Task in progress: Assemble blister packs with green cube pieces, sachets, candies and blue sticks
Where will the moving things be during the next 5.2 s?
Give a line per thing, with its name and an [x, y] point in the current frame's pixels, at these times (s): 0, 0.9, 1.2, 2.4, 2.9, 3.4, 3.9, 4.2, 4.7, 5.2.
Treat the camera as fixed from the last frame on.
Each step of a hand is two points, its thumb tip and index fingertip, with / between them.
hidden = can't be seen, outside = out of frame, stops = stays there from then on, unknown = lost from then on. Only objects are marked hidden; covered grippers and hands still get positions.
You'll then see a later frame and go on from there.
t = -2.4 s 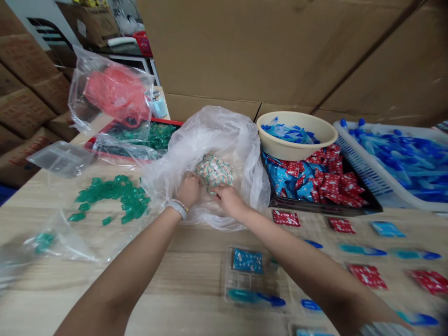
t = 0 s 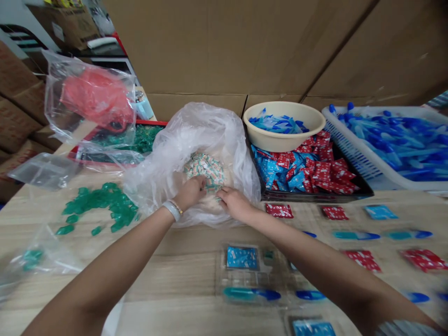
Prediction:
stack of small white-green sachets: hidden hidden hidden hidden hidden hidden hidden [206, 191] [219, 198] [217, 200]
left hand: [203, 192]/[206, 188] [203, 196]/[207, 197] [201, 192]/[204, 193] [205, 188]/[205, 186] [189, 182]/[191, 184] [195, 184]/[195, 184] [204, 192]/[205, 194] [206, 193]/[206, 195] [220, 202]/[220, 201] [218, 204]/[220, 205]

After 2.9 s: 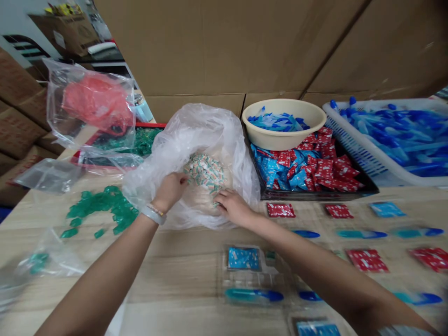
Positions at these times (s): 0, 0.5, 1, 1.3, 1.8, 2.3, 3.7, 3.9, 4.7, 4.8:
stack of small white-green sachets: hidden hidden hidden [218, 192] [221, 194] [219, 197] [347, 209] outside [367, 199] [364, 198]
stack of small white-green sachets: hidden hidden hidden [204, 192] [216, 198] [215, 201] [299, 205] [305, 203] hidden hidden
left hand: [189, 183]/[191, 185] [196, 185]/[195, 185] [204, 193]/[206, 194] [207, 194]/[206, 196] [220, 203]/[221, 202] [218, 205]/[221, 205] [316, 213]/[312, 209] [323, 211]/[320, 204] [320, 214]/[317, 213] [322, 215]/[317, 214]
right hand: [219, 206]/[215, 206] [217, 207]/[214, 206] [217, 202]/[213, 198] [219, 201]/[215, 197] [224, 200]/[221, 196] [223, 201]/[220, 198] [364, 218]/[353, 214] outside [381, 211]/[364, 204] [379, 210]/[363, 204]

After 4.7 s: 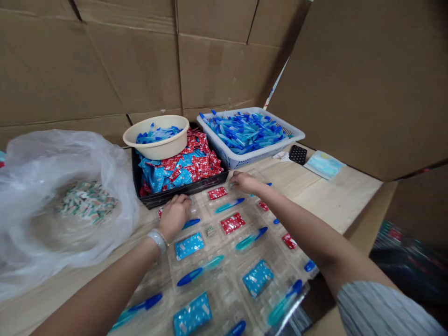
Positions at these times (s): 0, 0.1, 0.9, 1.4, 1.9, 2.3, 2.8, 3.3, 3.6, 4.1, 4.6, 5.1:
stack of small white-green sachets: [232, 180] [231, 180] [229, 190] stops
left hand: [189, 205]/[193, 205] [190, 206]/[193, 206] [148, 223]/[154, 214] [61, 201]/[73, 198] [71, 192]/[78, 192] [73, 195]/[79, 194] [66, 246]/[79, 229] [63, 245]/[73, 230] [64, 244]/[75, 229] [56, 247]/[68, 232] [65, 243]/[75, 227] [51, 233]/[64, 227]
right hand: [235, 186]/[229, 185] [234, 186]/[229, 185] [229, 186]/[228, 188] [75, 199]/[77, 206] [87, 188]/[87, 192] [92, 191]/[88, 194] [91, 229]/[83, 228] [80, 238]/[72, 238] [75, 245]/[71, 239] [75, 243]/[75, 240] [82, 241]/[71, 236] [88, 243]/[85, 242]

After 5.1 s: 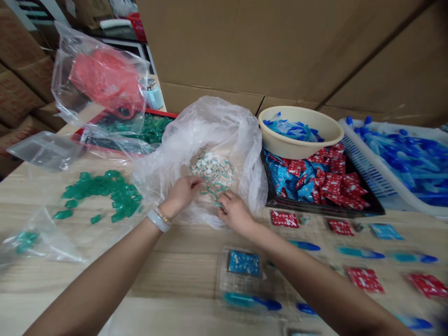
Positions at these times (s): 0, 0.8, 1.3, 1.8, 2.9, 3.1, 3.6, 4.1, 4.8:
stack of small white-green sachets: hidden hidden hidden hidden [230, 205] [230, 207] [231, 203] [232, 203] [239, 201]
left hand: [202, 186]/[206, 184] [205, 191]/[203, 190] [209, 187]/[211, 186] [214, 191]/[215, 192] [229, 195]/[232, 194] [230, 196]/[231, 196] [226, 202]/[232, 201] [225, 202]/[232, 201] [229, 193]/[225, 191]
right hand: [220, 208]/[217, 205] [227, 209]/[221, 208] [228, 211]/[222, 208] [227, 211]/[222, 209] [230, 214]/[226, 211] [232, 214]/[228, 211] [232, 212]/[227, 208] [236, 209]/[230, 206] [238, 205]/[236, 199]

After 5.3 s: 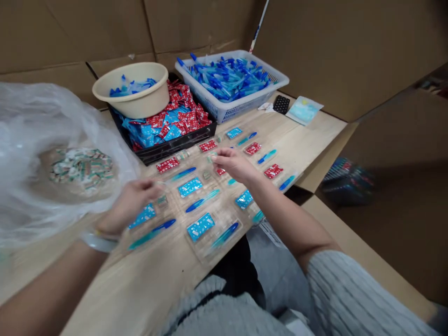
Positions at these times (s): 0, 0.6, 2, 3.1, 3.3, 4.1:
stack of small white-green sachets: [158, 187] [219, 204] [220, 207] [220, 211] stops
stack of small white-green sachets: [211, 159] [266, 179] [261, 178] hidden hidden hidden
left hand: [161, 187]/[162, 186] [225, 207]/[225, 201] [225, 208]/[226, 207] [59, 180]/[67, 181] [75, 173]/[76, 173] [86, 190]/[90, 192]
right hand: [210, 158]/[213, 157] [267, 182]/[265, 180] [269, 183]/[260, 183] [85, 168]/[93, 173] [94, 164]/[88, 165] [102, 179]/[101, 184]

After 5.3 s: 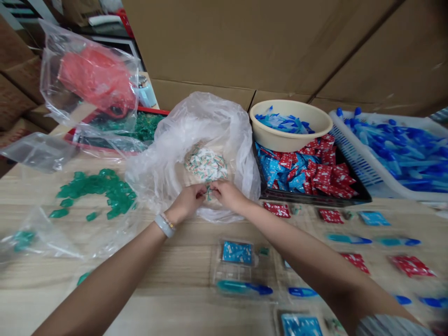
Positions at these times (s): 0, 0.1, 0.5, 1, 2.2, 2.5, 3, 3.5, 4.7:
left hand: [205, 198]/[209, 197] [205, 198]/[209, 194] [206, 199]/[213, 198] [207, 201]/[212, 200] [205, 204]/[208, 202] [197, 198]/[199, 198] [199, 199]/[202, 197] stops
right hand: [215, 192]/[210, 193] [215, 196]/[210, 196] [216, 200]/[211, 200] [215, 200]/[208, 200] [218, 194]/[213, 195] [212, 184]/[206, 184] [216, 187]/[210, 189] [218, 191]/[212, 194] [209, 191]/[202, 192]

